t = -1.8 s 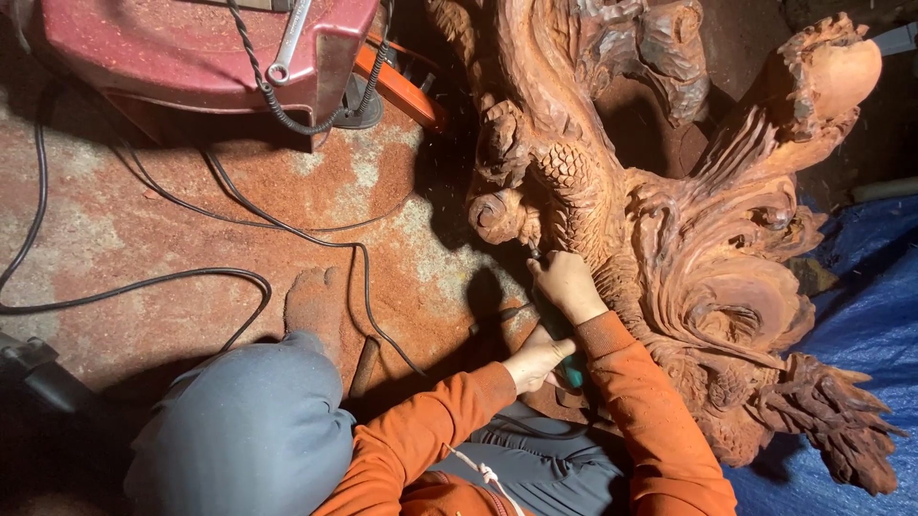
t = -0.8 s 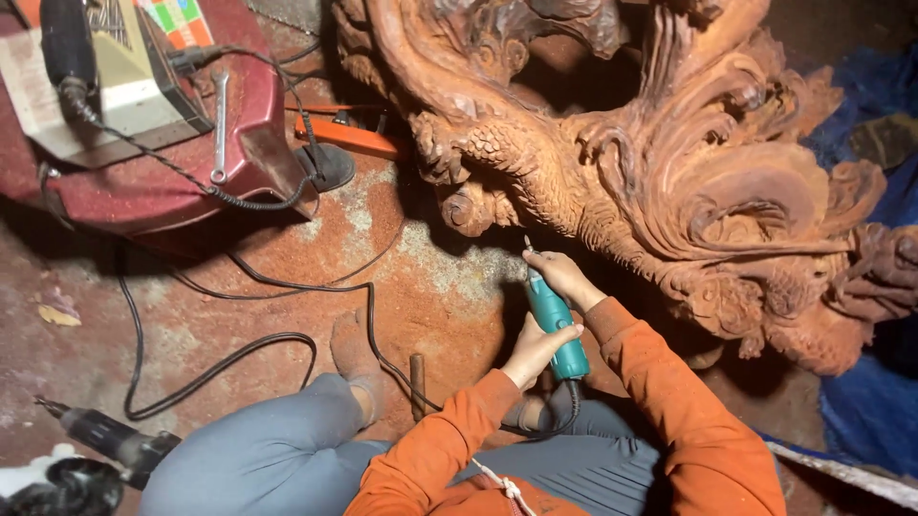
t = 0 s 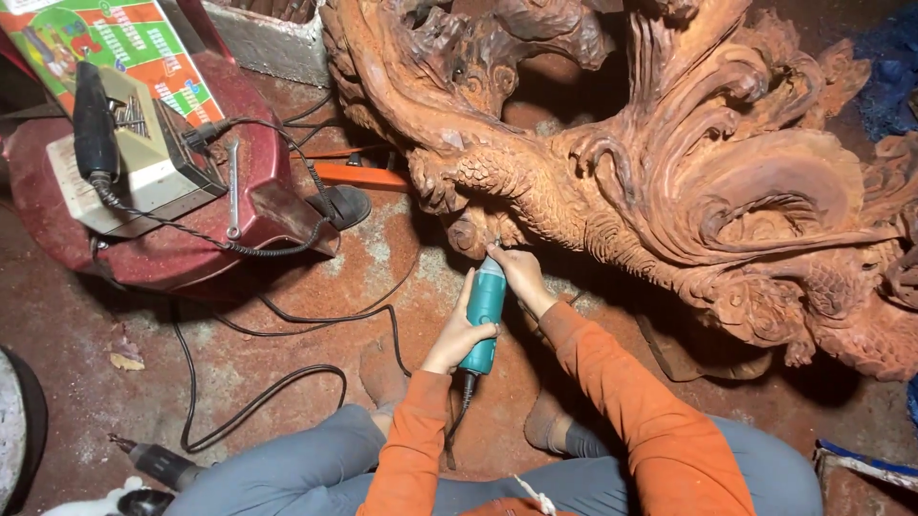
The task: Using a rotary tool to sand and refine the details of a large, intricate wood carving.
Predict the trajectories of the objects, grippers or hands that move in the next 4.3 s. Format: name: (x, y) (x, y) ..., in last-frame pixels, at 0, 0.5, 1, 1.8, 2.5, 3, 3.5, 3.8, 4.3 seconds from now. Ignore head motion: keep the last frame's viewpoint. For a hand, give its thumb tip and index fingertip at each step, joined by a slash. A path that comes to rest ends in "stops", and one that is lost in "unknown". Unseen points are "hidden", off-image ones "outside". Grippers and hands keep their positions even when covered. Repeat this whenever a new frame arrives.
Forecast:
teal rotary tool: (483, 315) (482, 314) (485, 314) (487, 311) (479, 329) (461, 325) (461, 319) (461, 319) (470, 320)
left hand: (502, 328)/(477, 266) (500, 321)/(477, 263) (503, 321)/(474, 268) (502, 318)/(471, 265) (506, 336)/(466, 279) (489, 338)/(454, 283) (485, 335)/(457, 278) (484, 333)/(455, 278) (488, 317)/(443, 270)
right hand: (486, 249)/(490, 265) (485, 247)/(490, 264) (480, 248)/(487, 265) (480, 245)/(486, 261) (474, 261)/(474, 272) (466, 259)/(466, 268) (470, 254)/(471, 271) (469, 254)/(469, 265) (460, 251)/(459, 265)

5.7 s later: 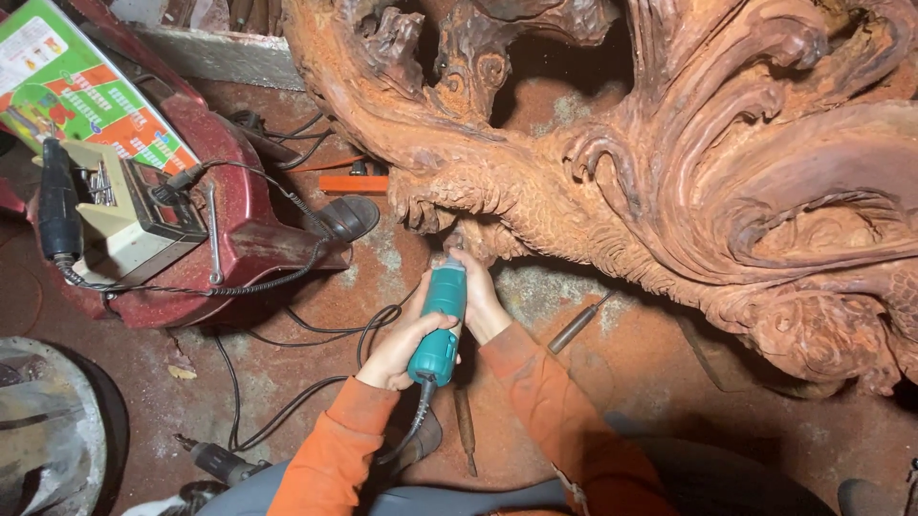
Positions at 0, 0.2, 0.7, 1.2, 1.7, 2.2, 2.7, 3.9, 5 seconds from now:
teal rotary tool: (440, 321) (442, 323) (447, 328) (440, 340) (427, 343) (437, 326) (439, 327) (420, 324) (404, 310)
left hand: (457, 314)/(430, 266) (458, 318)/(431, 270) (462, 326)/(435, 278) (454, 341)/(430, 285) (451, 359)/(417, 301) (453, 344)/(420, 291) (453, 339)/(416, 290) (427, 341)/(403, 286) (396, 338)/(385, 277)
right hand: (452, 246)/(445, 256) (455, 248)/(448, 257) (461, 251)/(452, 263) (458, 262)/(450, 275) (435, 267)/(428, 286) (440, 257)/(436, 271) (438, 257)/(445, 278) (429, 253)/(438, 273) (435, 235)/(435, 246)

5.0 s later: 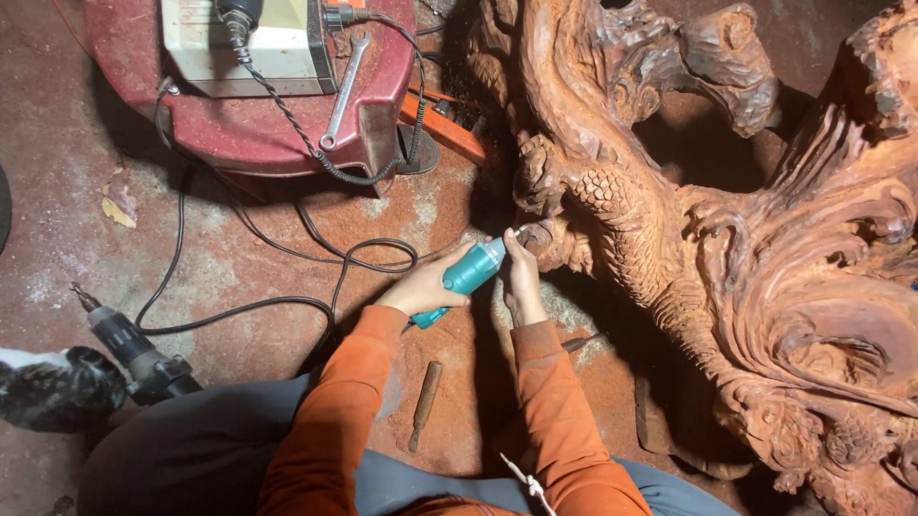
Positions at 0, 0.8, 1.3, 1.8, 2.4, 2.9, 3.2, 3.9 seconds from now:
teal rotary tool: (460, 280) (469, 277) (510, 315) (514, 320) (514, 324) (516, 328) (516, 322) (522, 310)
left hand: (472, 303)/(477, 242) (478, 305)/(487, 241) (529, 338)/(511, 277) (538, 328)/(507, 287) (542, 327)/(511, 291) (543, 330)/(520, 307) (529, 329)/(515, 301) (531, 327)/(511, 296)
right hand: (516, 228)/(500, 237) (526, 229)/(502, 236) (538, 257)/(525, 263) (525, 252)/(527, 280) (518, 251)/(526, 281) (517, 254)/(525, 271) (530, 248)/(536, 267) (539, 231)/(529, 242)

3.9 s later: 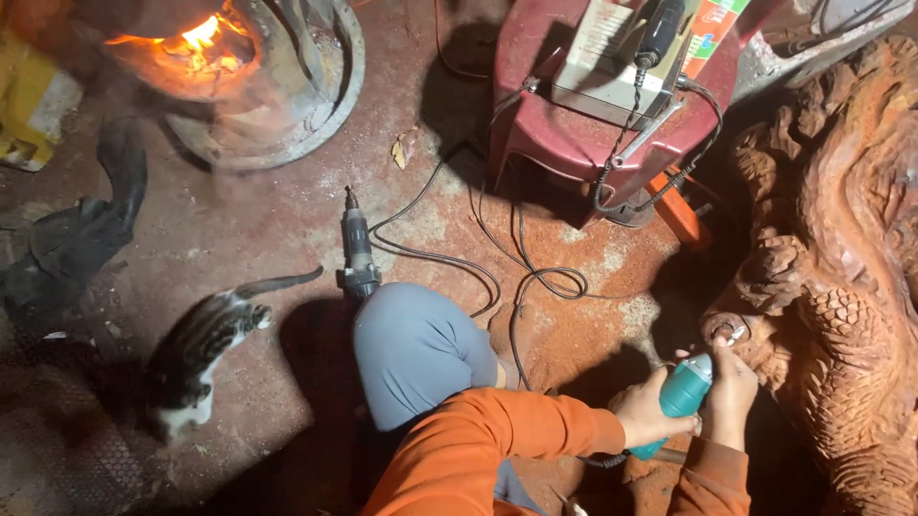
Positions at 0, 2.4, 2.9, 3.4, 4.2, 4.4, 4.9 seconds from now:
teal rotary tool: (674, 404) (681, 344) hidden hidden (635, 353) (601, 350) (600, 336)
left hand: (693, 423)/(670, 386) outside (373, 380)/(376, 378) (482, 393)/(484, 400) (637, 389)/(665, 325) (574, 381)/(629, 335) (569, 348)/(612, 319)
right hand: (722, 341)/(703, 347) (739, 300)/(729, 291) unknown

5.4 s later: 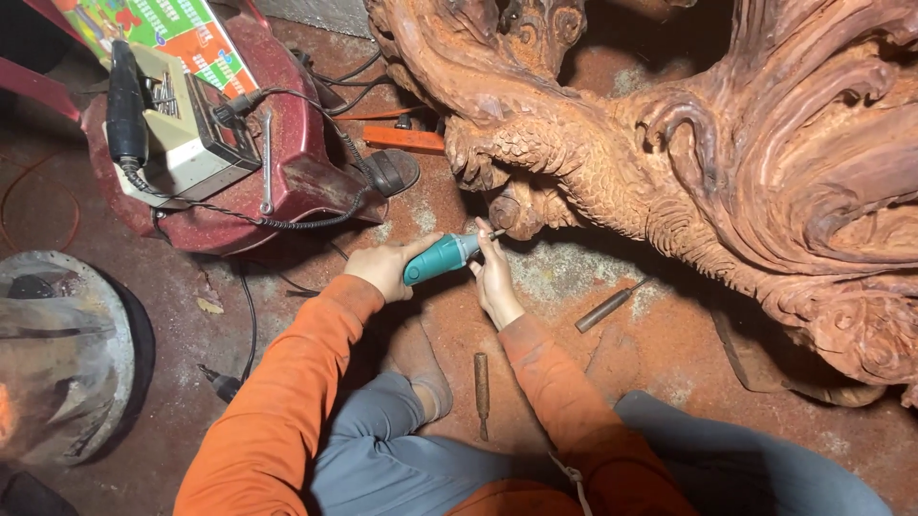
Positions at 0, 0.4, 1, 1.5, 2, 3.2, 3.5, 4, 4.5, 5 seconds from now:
teal rotary tool: (439, 258) (436, 251) (441, 247) (471, 301) (495, 295) (486, 298) (482, 298) (477, 297) (468, 295) (455, 292)
left hand: (404, 290)/(436, 233) (399, 279)/(434, 226) (404, 277)/(439, 222) (479, 335)/(463, 266) (510, 325)/(487, 256) (502, 329)/(483, 259) (497, 329)/(479, 261) (490, 328)/(477, 261) (478, 326)/(470, 259) (460, 325)/(457, 255)
right hand: (481, 230)/(477, 215) (480, 226)/(480, 209) (489, 225)/(483, 212) (501, 237)/(475, 250) (519, 226)/(497, 244) (514, 229)/(494, 249) (511, 230)/(493, 248) (510, 229)/(491, 248) (509, 232)/(488, 248) (499, 230)/(477, 247)

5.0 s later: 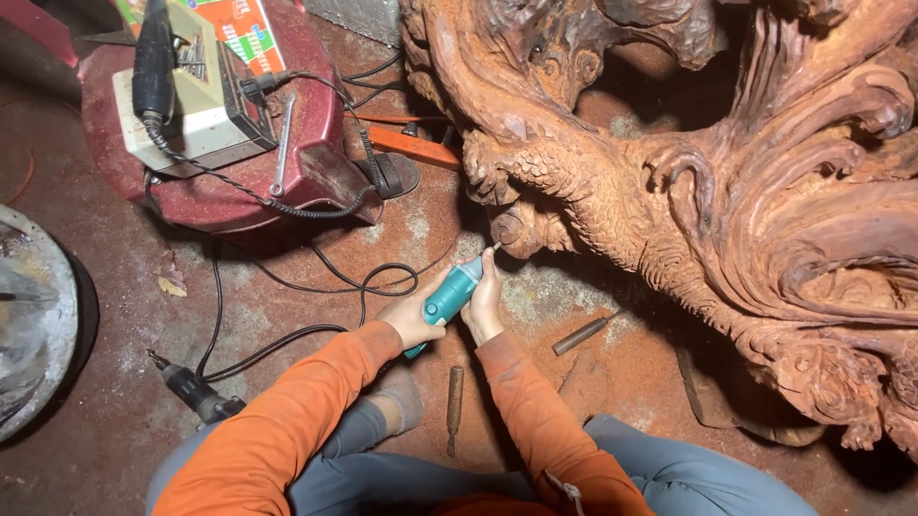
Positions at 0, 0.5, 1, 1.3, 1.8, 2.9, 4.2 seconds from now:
teal rotary tool: (445, 302) (460, 304) (487, 310) (509, 313) (514, 309) (531, 316) (518, 315)
left hand: (448, 335)/(453, 266) (480, 325)/(454, 267) (508, 321)/(471, 274) (527, 321)/(489, 281) (534, 316)/(495, 279) (551, 323)/(515, 289) (540, 324)/(501, 283)
right hand: (493, 249)/(470, 262) (482, 236)/(470, 245) (487, 236)/(493, 259) (494, 242)/(506, 261) (495, 240)/(507, 258) (504, 253)/(523, 269) (500, 244)/(511, 264)

